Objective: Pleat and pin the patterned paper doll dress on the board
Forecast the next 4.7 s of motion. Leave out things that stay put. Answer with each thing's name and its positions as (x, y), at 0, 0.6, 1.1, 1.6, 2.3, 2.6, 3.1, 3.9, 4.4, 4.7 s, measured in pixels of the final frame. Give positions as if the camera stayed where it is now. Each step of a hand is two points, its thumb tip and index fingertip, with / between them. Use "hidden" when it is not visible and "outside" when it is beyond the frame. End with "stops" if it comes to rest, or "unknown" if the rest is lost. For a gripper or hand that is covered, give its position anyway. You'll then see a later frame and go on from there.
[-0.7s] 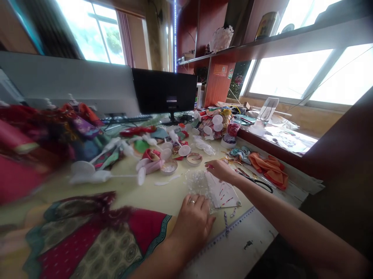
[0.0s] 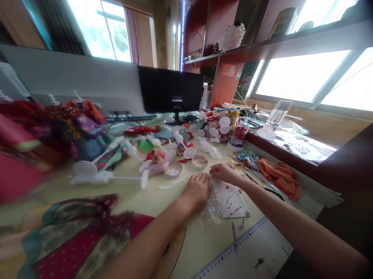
pink pen-shaped craft tool: (214, 170) (214, 171) (214, 172) (211, 174) (220, 169) (222, 170) (194, 201) (114, 249) (109, 267) (114, 269)
small white trim piece: hidden hidden hidden hidden hidden (202, 171) (178, 200) (91, 261) (91, 267) (93, 268)
left hand: (210, 188)/(211, 180) (212, 189)/(210, 184) (213, 189)/(210, 185) (213, 189)/(210, 183) (213, 191)/(210, 180) (207, 182)/(206, 170) (180, 205)/(186, 201) (93, 265)/(93, 267) (93, 273)/(101, 268) (94, 270)/(102, 268)
right hand: (209, 173)/(209, 171) (209, 175)/(208, 172) (210, 176)/(209, 172) (209, 178)/(208, 173) (216, 166)/(214, 168) (218, 167)/(214, 167) (183, 196)/(181, 196) (102, 251)/(93, 249) (100, 273)/(85, 274) (103, 268)/(94, 268)

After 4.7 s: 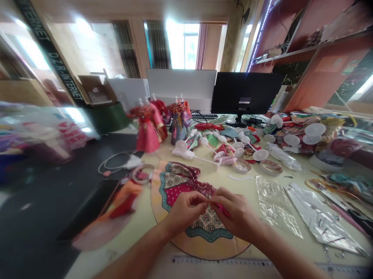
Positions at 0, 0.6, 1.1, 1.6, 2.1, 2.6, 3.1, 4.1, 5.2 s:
pink pen-shaped craft tool: (222, 209) (219, 214) (223, 202) (221, 203) (218, 204) (217, 205) (221, 201) (219, 207) (227, 197)
small white trim piece: (208, 202) (209, 204) (202, 189) (193, 180) (196, 185) (197, 186) (198, 186) (199, 190) (199, 191)
left hand: (210, 203)/(211, 206) (209, 204)/(209, 207) (203, 194)/(200, 192) (193, 185)/(193, 182) (195, 187)/(195, 186) (195, 188)/(196, 187) (198, 190)/(197, 187) (204, 195)/(200, 189) (205, 196)/(201, 190)
right hand: (215, 205)/(208, 202) (216, 208)/(210, 208) (217, 200)/(215, 203) (221, 206)/(220, 210) (219, 206)/(218, 212) (219, 208)/(216, 211) (218, 202)/(213, 205) (215, 206)/(201, 197) (234, 193)/(228, 202)

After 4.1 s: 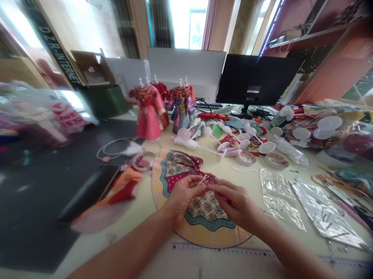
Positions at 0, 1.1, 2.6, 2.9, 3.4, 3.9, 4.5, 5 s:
pink pen-shaped craft tool: (224, 198) (234, 189) stops
small white trim piece: (203, 180) (202, 181) (211, 186) (214, 188) (214, 188) (215, 189) (216, 190) (208, 181)
left hand: (208, 185)/(203, 179) (209, 186)/(205, 180) (212, 192)/(210, 184) (213, 197)/(214, 187) (211, 198)/(214, 189) (212, 198)/(216, 189) (213, 200)/(216, 192) (210, 187)/(208, 183)
right hand: (219, 196)/(205, 187) (242, 184)/(235, 194) (230, 175)/(230, 188) (227, 176)/(226, 190) (226, 178)/(227, 191) (225, 178)/(227, 191) (226, 177)/(227, 190) (232, 172)/(231, 186)

